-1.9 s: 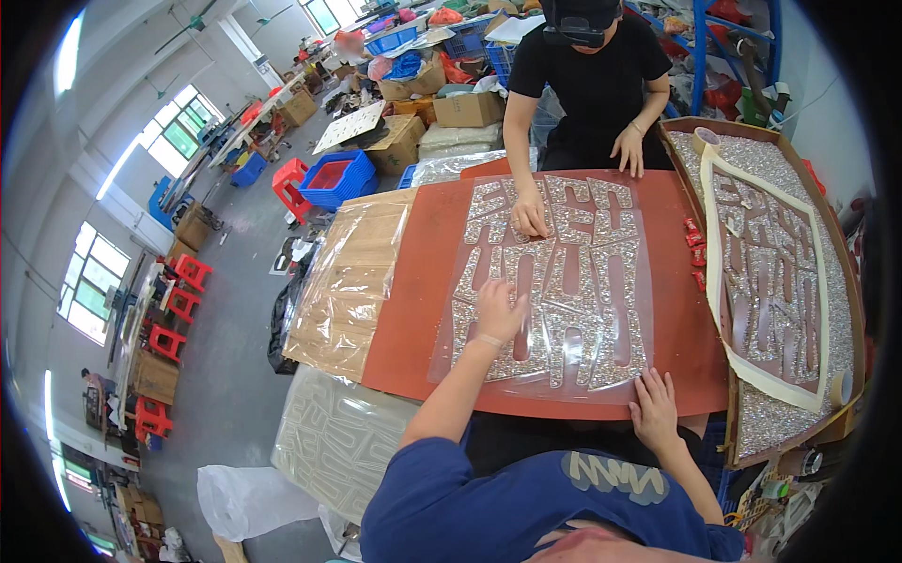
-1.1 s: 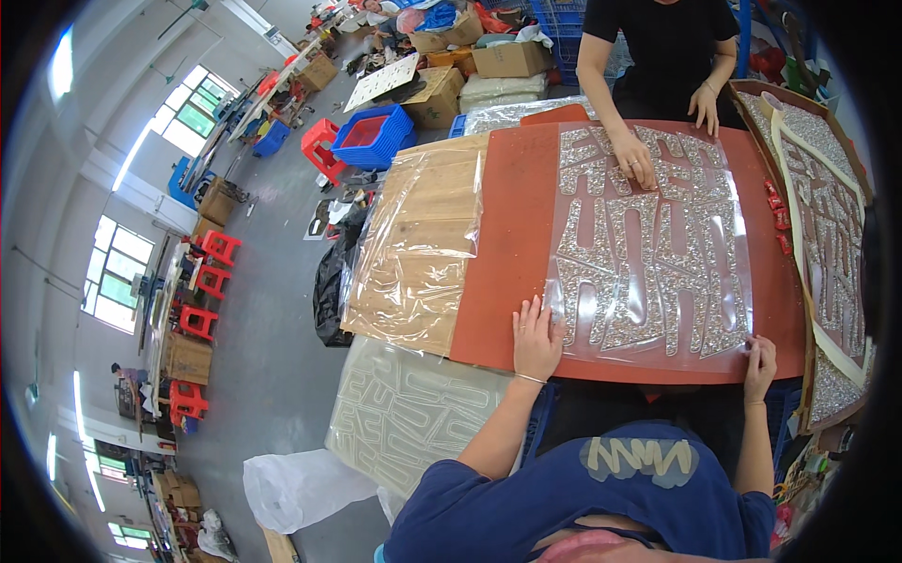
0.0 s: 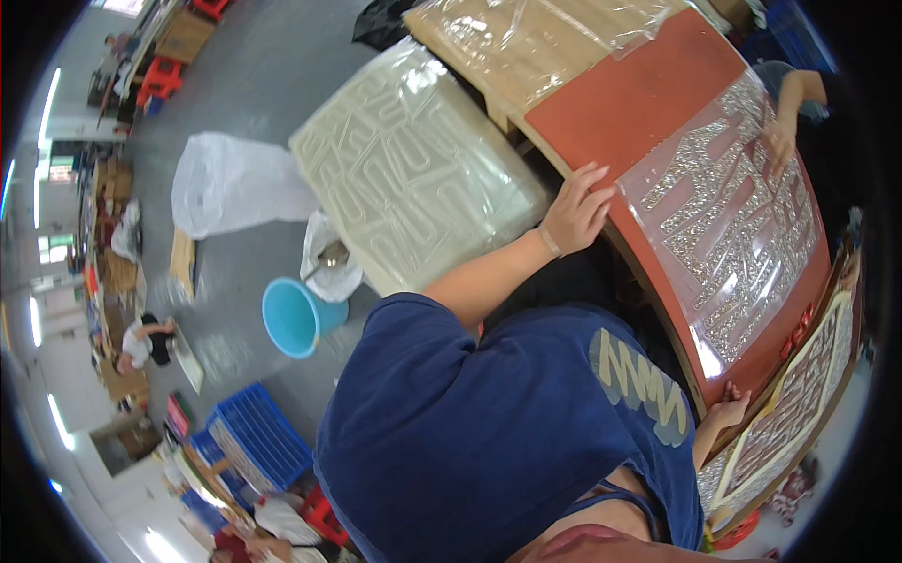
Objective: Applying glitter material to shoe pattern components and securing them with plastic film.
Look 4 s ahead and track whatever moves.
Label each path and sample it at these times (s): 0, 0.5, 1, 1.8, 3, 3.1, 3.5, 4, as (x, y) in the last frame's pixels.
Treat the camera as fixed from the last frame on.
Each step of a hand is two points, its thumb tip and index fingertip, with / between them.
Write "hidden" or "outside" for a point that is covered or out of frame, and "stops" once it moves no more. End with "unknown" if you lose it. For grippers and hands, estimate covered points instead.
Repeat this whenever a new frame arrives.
left hand: (608, 213)/(610, 189) (460, 261)/(434, 214) (431, 266)/(408, 246) (372, 269)/(373, 279) (620, 176)/(611, 170) (625, 178)/(618, 167) (471, 155)/(431, 143) (592, 104)/(583, 90)
right hand: (751, 390)/(739, 393) (760, 368)/(748, 369) (756, 372)/(743, 372) (752, 372)/(740, 372) (751, 412)/(766, 412) (751, 427)/(771, 430) (742, 420)/(759, 419) (745, 446)/(755, 435)

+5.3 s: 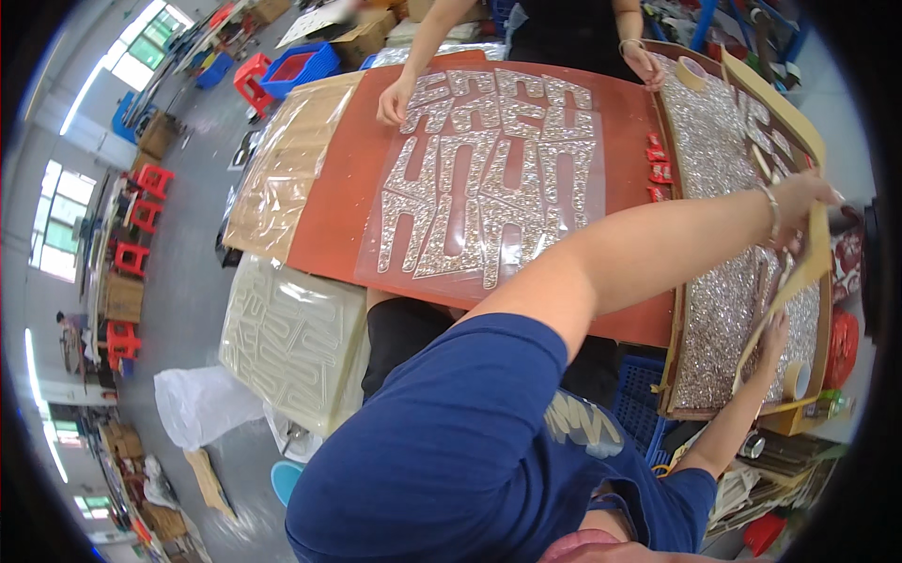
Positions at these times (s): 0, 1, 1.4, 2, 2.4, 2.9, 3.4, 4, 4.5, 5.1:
cut-out stencil sheet with cream tape border: (779, 197) (759, 235) (718, 225) (686, 199) (686, 199) (686, 199) (686, 199) (686, 199) (697, 207) (663, 187)
right hand: (781, 311)/(781, 313) (767, 299)/(766, 306) (708, 377)/(712, 375) (641, 328)/(645, 322) (550, 304)/(545, 290) (561, 302)/(555, 289) (537, 297)/(532, 281) (674, 305)/(674, 300) (713, 340)/(715, 337) (498, 300)/(488, 284)

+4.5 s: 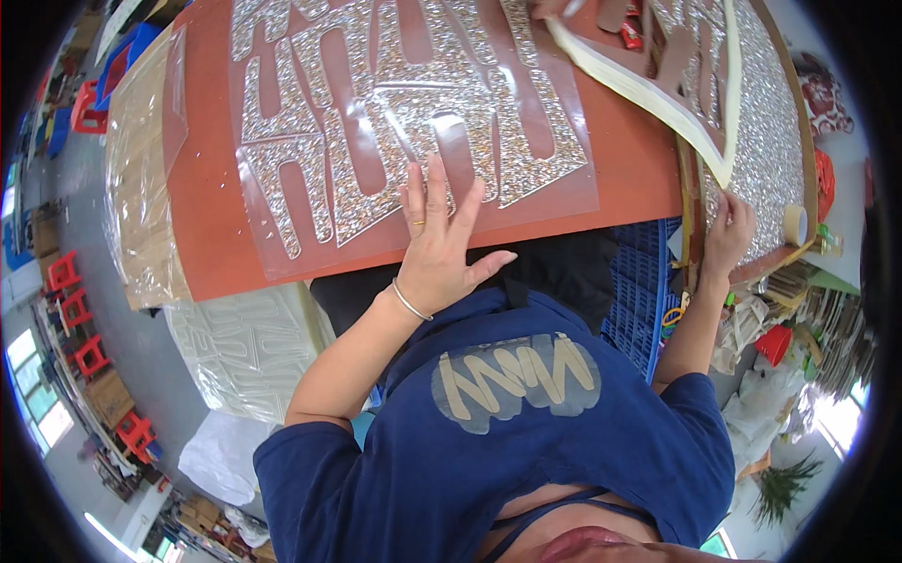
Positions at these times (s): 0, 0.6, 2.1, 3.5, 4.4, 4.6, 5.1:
left hand: (502, 245)/(480, 184) (424, 247)/(417, 227) (493, 255)/(454, 205) (390, 248)/(355, 219) (389, 252)/(347, 222) (393, 250)/(349, 221) (412, 257)/(359, 219)
right hand: (720, 198)/(722, 194) (455, 228)/(435, 216) (730, 206)/(735, 203) (430, 203)/(397, 190) (612, 152)/(602, 135) (412, 210)/(391, 204) (401, 215)/(371, 205)

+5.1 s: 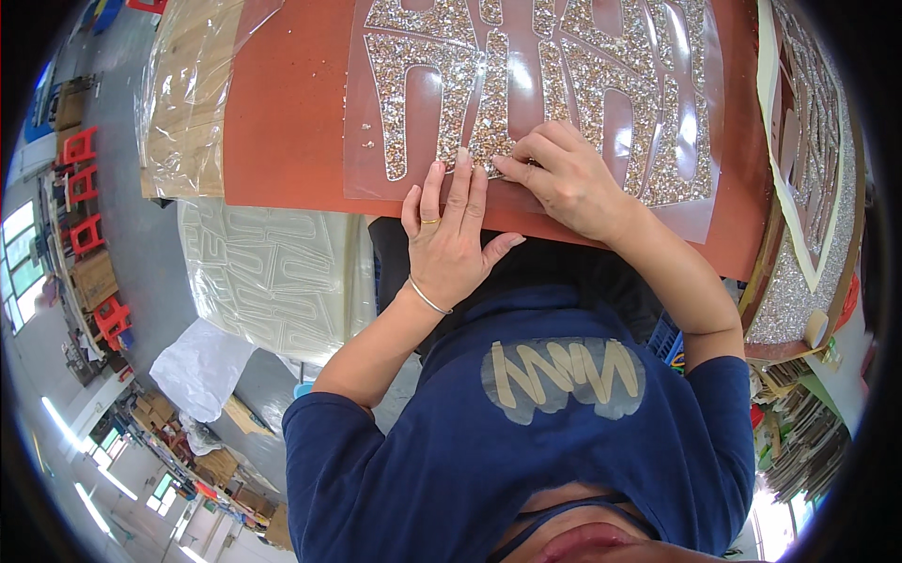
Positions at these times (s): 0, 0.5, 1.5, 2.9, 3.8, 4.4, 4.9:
left hand: (519, 231)/(474, 169) (518, 239)/(478, 169) (544, 239)/(512, 142) (559, 242)/(534, 155) (552, 256)/(553, 155) (462, 202)/(428, 168) (472, 198)/(449, 159)
right hand: (526, 183)/(501, 161) (521, 175)/(506, 162) (779, 218)/(781, 208) (586, 169)/(574, 148) (772, 268)/(774, 262) (464, 186)/(458, 172) (474, 140)/(464, 130)

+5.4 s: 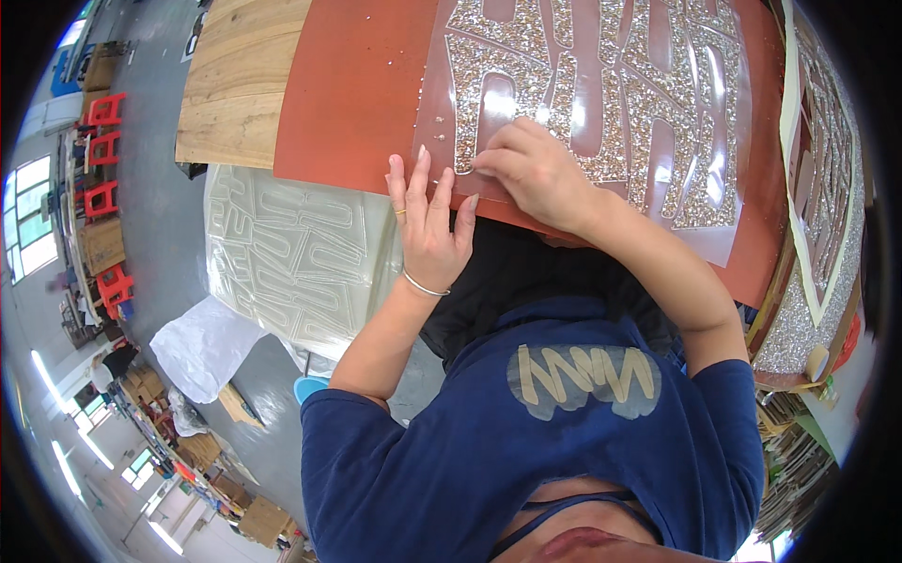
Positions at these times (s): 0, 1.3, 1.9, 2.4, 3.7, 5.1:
left hand: (466, 196)/(448, 168) (470, 199)/(443, 160) (448, 203)/(431, 164) (565, 114)/(545, 70) (446, 60)/(438, 34) (461, 64)/(448, 35)
right hand: (496, 168)/(487, 159) (450, 161)/(452, 149) (753, 228)/(759, 209) (773, 293)/(774, 290) (474, 49)/(465, 38) (768, 220)/(767, 210)

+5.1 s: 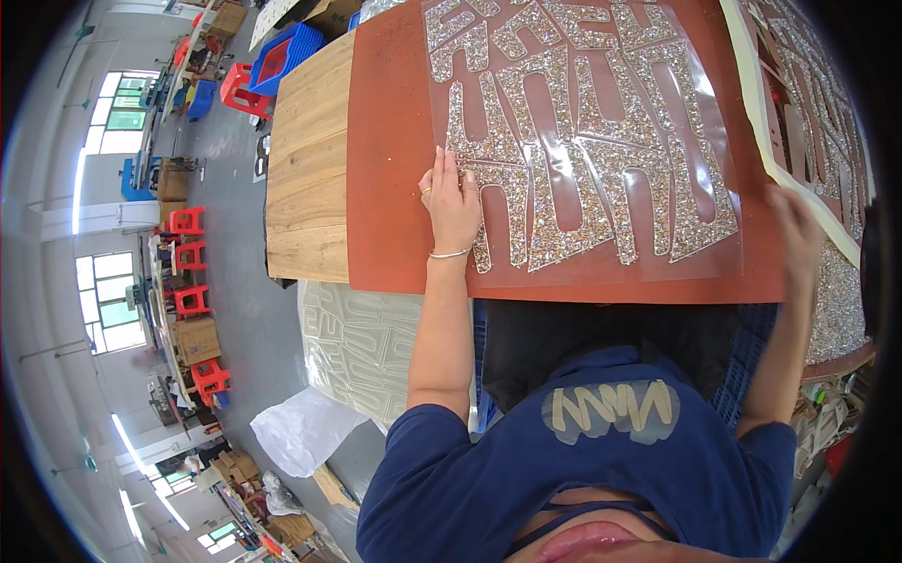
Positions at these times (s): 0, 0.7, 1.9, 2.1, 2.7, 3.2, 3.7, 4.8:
left hand: (472, 176)/(456, 154) (473, 175)/(458, 153) (500, 186)/(481, 150) (504, 187)/(487, 148) (518, 196)/(494, 152) (492, 171)/(478, 149) (494, 171)/(485, 155) (542, 195)/(514, 157)
right hand: (780, 206)/(778, 195) (478, 157)/(469, 151) (541, 142)/(510, 113) (689, 155)/(676, 120) (828, 276)/(829, 271) (527, 163)/(524, 155) (515, 161)/(497, 149) (824, 246)/(825, 225)

